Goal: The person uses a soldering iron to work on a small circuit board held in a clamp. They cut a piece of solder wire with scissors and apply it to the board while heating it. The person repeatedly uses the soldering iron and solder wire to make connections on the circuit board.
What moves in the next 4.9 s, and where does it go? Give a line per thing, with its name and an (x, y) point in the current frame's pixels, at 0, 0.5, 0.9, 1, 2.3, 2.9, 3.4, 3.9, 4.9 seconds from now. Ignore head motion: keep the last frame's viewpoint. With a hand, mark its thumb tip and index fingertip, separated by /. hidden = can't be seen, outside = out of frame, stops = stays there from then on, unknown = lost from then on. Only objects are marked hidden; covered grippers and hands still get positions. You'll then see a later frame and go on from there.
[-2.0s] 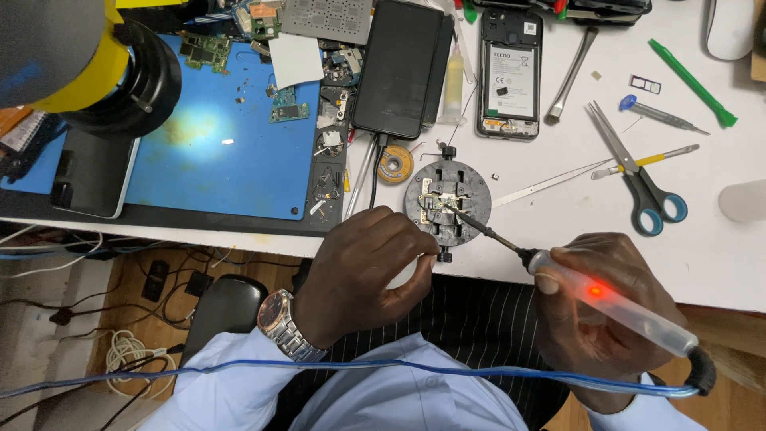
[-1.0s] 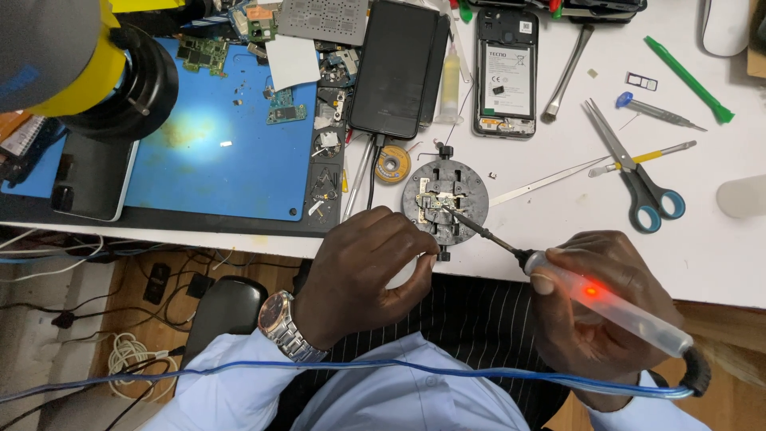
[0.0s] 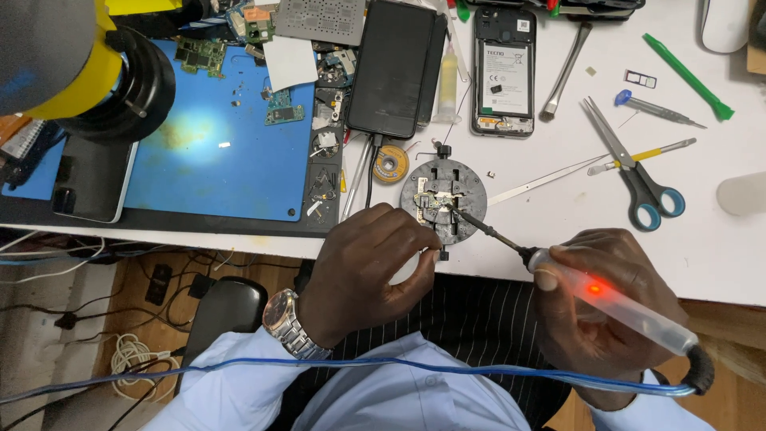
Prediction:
soldering iron with translucent handle and red light: (586, 285) (584, 284) (583, 285) (578, 284) (587, 285) (586, 288) (595, 303) (589, 312) (581, 309)
white solder wire spool: (406, 269) (406, 269) (406, 269) (405, 269) (412, 269) (407, 269) (261, 180) (236, 181) (236, 181)
left hand: (433, 247)/(432, 251) (434, 247)/(434, 249) (434, 246)/(434, 248) (434, 246)/(434, 249) (442, 247)/(440, 251) (436, 247)/(433, 251) (274, 156)/(266, 151) (293, 208)/(294, 193) (368, 194)/(366, 173)
right hand: (542, 258)/(559, 253) (539, 259)/(560, 252) (539, 260)/(556, 254) (539, 261)/(554, 254) (546, 257)/(563, 256) (544, 260)/(559, 258) (556, 277)/(572, 271) (542, 301)/(545, 282) (544, 286)/(589, 265)

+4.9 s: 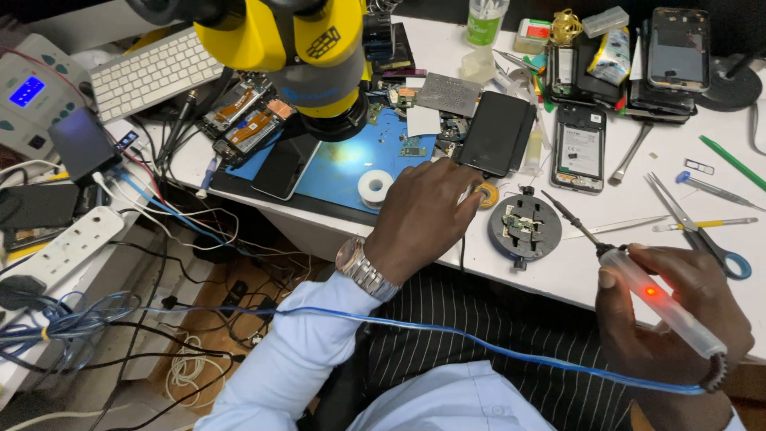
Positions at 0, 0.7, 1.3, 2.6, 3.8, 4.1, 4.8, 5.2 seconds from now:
soldering iron with translucent handle and red light: (640, 284) (658, 293) (665, 324) (655, 313) (688, 290) (683, 298) (682, 294) (662, 286)
small grey and orange desoldering wick spool: (486, 195) (486, 195) (486, 195) (488, 196) (576, 256) (572, 265) (569, 262) (549, 281)
left hand: (477, 197)/(478, 184) (491, 270)/(487, 271) (457, 237)/(484, 235) (476, 187)/(485, 192) (588, 275)/(595, 262) (621, 280)/(611, 284) (618, 276)/(604, 278) (572, 297)/(583, 288)
right hand: (610, 266)/(646, 249) (628, 271)/(663, 258) (633, 300)/(667, 288) (622, 293)/(655, 284) (627, 280)/(670, 277) (630, 286)/(675, 284) (626, 285)/(669, 282) (614, 280)/(650, 276)

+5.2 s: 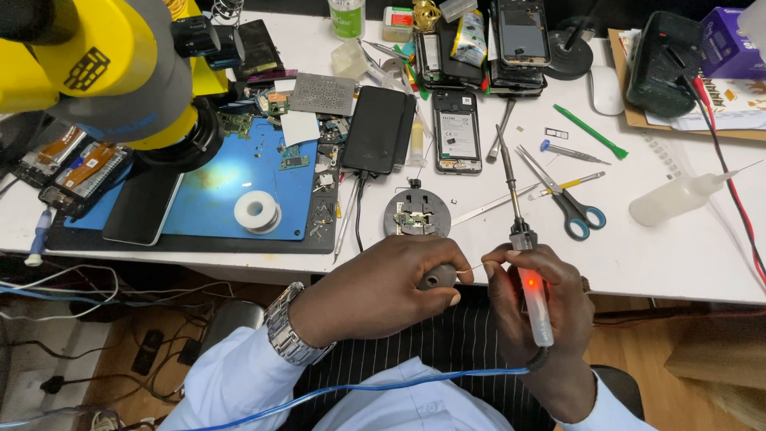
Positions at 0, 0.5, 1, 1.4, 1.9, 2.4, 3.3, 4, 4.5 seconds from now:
soldering iron with translucent handle and red light: (528, 266) (517, 263) (503, 252) (532, 278) (518, 265) (513, 261) stops
small grey and orange desoldering wick spool: (438, 278) (425, 252) (410, 247) (395, 224) stops
left hand: (457, 293)/(466, 280) (454, 263)/(451, 258) (429, 246)/(427, 241) (404, 221)/(401, 226) (405, 221)/(398, 229) stops
right hand: (491, 266)/(516, 259) (482, 262)/(504, 253) (477, 259)/(490, 242) (515, 272)/(518, 257) (499, 254)/(504, 243) (496, 251)/(499, 239) (492, 250)/(491, 245) (495, 250)/(499, 244) (493, 251)/(497, 245)

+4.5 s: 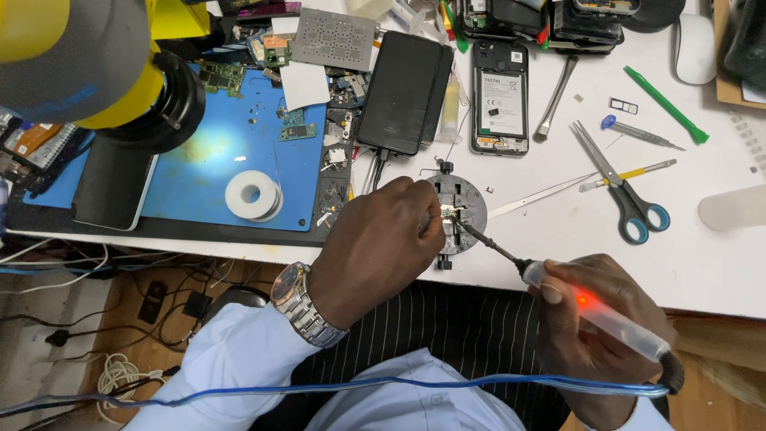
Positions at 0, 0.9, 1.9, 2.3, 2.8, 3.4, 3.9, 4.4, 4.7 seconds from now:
soldering iron with translucent handle and red light: (573, 295) (575, 296) (565, 297) (560, 297) (557, 299) (570, 310) (575, 288) outside outside
small grey and orange desoldering wick spool: (424, 223) (423, 223) (421, 224) (421, 223) (420, 225) (412, 232) (410, 286) (418, 312) (423, 325)
left hand: (430, 215)/(421, 224) (428, 214)/(421, 222) (426, 216)/(420, 221) (427, 216)/(419, 220) (430, 221)/(422, 224) (429, 237)/(421, 230) (429, 306)/(428, 279) (426, 327)/(437, 302) (426, 326)/(436, 319)
right hand: (552, 278)/(556, 267) (556, 277)/(556, 265) (541, 276)/(543, 268) (536, 279)/(545, 267) (536, 280)/(541, 271) (548, 290)/(554, 277) (537, 287)/(575, 264) outside outside

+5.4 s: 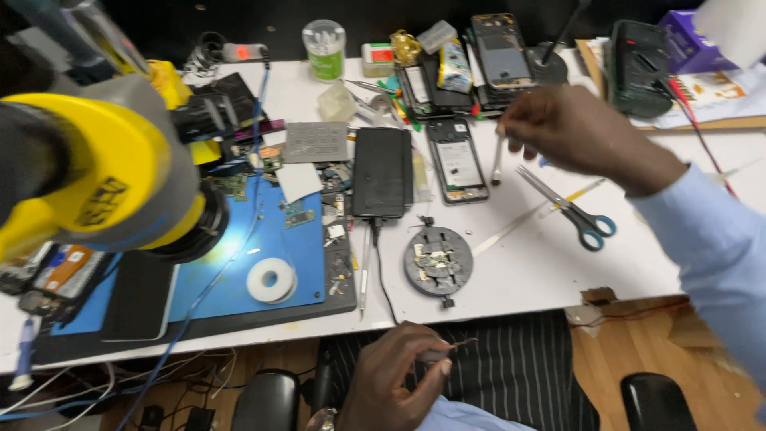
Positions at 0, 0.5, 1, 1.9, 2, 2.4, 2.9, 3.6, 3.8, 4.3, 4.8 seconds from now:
small grey and orange desoldering wick spool: (431, 356) (445, 273) (503, 233) (518, 254) (519, 255) (519, 256) (519, 259) (519, 258) (512, 257) (455, 233) (426, 283)
scissors with black and blue handles: (567, 208) (567, 206) (608, 205) (572, 296) (569, 295) (561, 293) (557, 293) (559, 295) (566, 274) (571, 207) (572, 208)
left hand: (448, 359)/(450, 348) (471, 283)/(468, 275) (532, 243)/(528, 251) (548, 268)/(543, 274) (548, 270)/(546, 277) (541, 271)/(544, 275) (541, 275)/(542, 280) (544, 275)/(544, 278) (545, 265)/(534, 272) (484, 248)/(480, 238) (457, 327)/(458, 283)
right hand: (504, 124)/(506, 136) (599, 235)/(594, 211) (617, 248)/(629, 221) (583, 366)/(538, 315) (577, 366)/(536, 315) (564, 363)/(529, 309) (558, 364)/(529, 313) (551, 357)/(534, 317) (549, 321)/(560, 286) (583, 207)/(595, 214) (295, 85)/(271, 24)

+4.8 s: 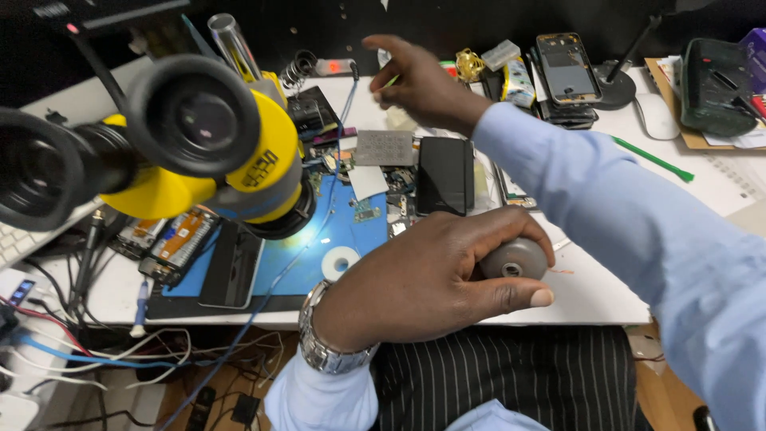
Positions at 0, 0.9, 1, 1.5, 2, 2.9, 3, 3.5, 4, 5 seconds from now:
soldering iron with translucent handle and red light: (329, 67) (589, 319) (585, 348) (616, 343) (649, 190) (650, 310) (653, 311) (634, 305) (628, 302) (627, 301)
small grey and orange desoldering wick spool: (513, 262) (424, 188) (444, 191) (487, 228) (631, 411) (487, 268) stops
left hand: (545, 299)/(542, 266) (458, 199)/(446, 199) (477, 204)/(463, 202) (514, 241)/(503, 234) (635, 424)/(633, 414) (508, 271)/(494, 254) (507, 270)/(494, 255) stops
right hand: (379, 97)/(365, 46) (560, 334)/(572, 313) (551, 360)/(568, 348) (593, 368)/(590, 347) (627, 189)/(647, 174) (626, 295)/(645, 292) (628, 293)/(644, 292) (609, 292)/(624, 293) (605, 287)/(620, 291) (602, 287)/(623, 290)

